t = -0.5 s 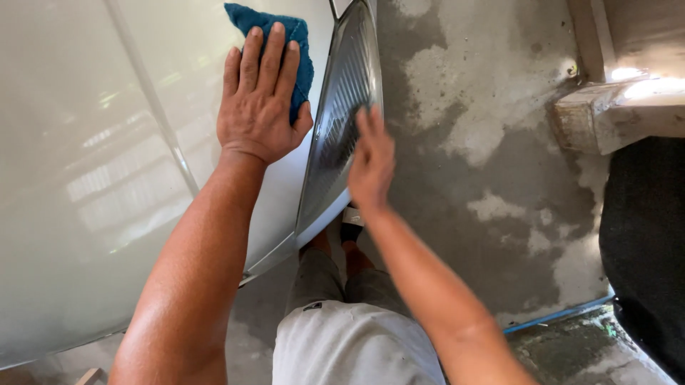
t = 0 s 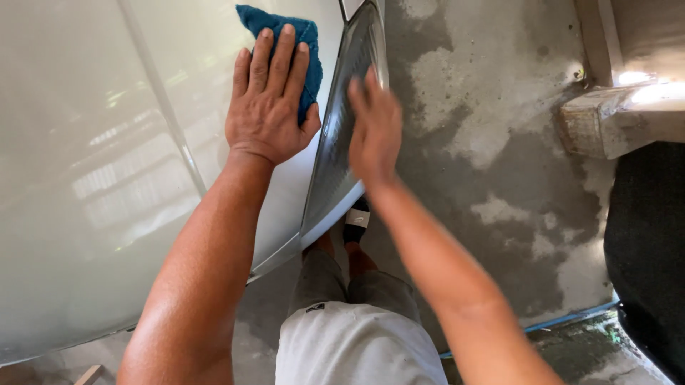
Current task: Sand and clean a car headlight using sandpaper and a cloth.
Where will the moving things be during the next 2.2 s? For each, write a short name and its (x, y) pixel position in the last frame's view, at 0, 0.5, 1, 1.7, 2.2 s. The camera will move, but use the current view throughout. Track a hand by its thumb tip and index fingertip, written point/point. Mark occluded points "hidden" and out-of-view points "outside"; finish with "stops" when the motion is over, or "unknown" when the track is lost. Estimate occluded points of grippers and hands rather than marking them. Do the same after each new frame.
right hand: (366, 111)/(354, 83) (330, 82)/(364, 35) (340, 75)/(367, 31) (356, 67)/(388, 26) (341, 66)/(371, 21)

